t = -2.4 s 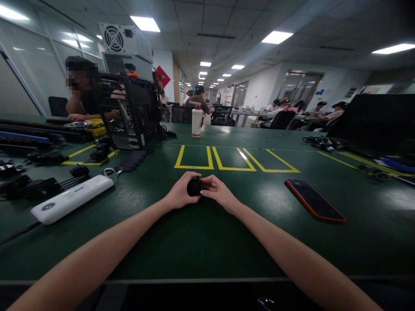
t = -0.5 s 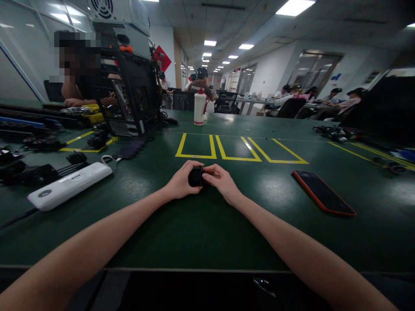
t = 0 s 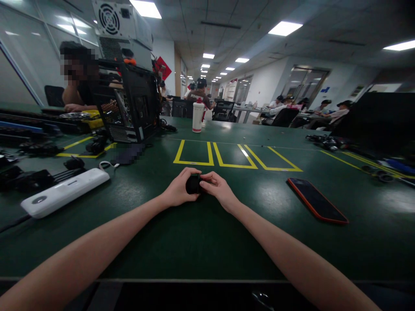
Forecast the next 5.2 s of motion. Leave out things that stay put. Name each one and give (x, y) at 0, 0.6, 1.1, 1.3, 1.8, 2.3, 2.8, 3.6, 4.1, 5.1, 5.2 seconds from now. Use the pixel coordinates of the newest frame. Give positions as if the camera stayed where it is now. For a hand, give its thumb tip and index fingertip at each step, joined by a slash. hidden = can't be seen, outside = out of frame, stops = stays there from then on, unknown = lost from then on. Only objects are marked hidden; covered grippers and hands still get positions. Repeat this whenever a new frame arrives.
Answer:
right hand: (202, 184)/(202, 178) (202, 183)/(201, 178) (202, 186)/(201, 179) (202, 182)/(201, 175) (202, 182)/(201, 176) (202, 184)/(202, 179) (201, 188)/(201, 178) (202, 184)/(202, 174) (202, 183)/(203, 176) (202, 187)/(205, 176) (208, 180)/(211, 171)

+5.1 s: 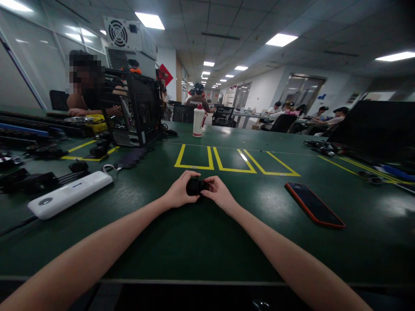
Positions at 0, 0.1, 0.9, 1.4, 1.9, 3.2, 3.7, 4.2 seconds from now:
black round plastic part: (193, 187) (192, 184) (196, 169) (199, 191) (192, 261) hidden (110, 193) (205, 177)
small black cap: (204, 186) (210, 183) (219, 173) (215, 197) (216, 258) hidden hidden hidden
left hand: (198, 195)/(200, 176) (197, 193)/(199, 174) (202, 175)/(198, 163) (204, 199)/(207, 179) (195, 277)/(207, 230) unknown
right hand: (203, 191)/(206, 180) (208, 184)/(211, 176) (214, 174)/(221, 171) (211, 205)/(211, 189) (202, 275)/(202, 231) (256, 250)/(251, 235) (234, 222)/(228, 213) (209, 174)/(205, 171)

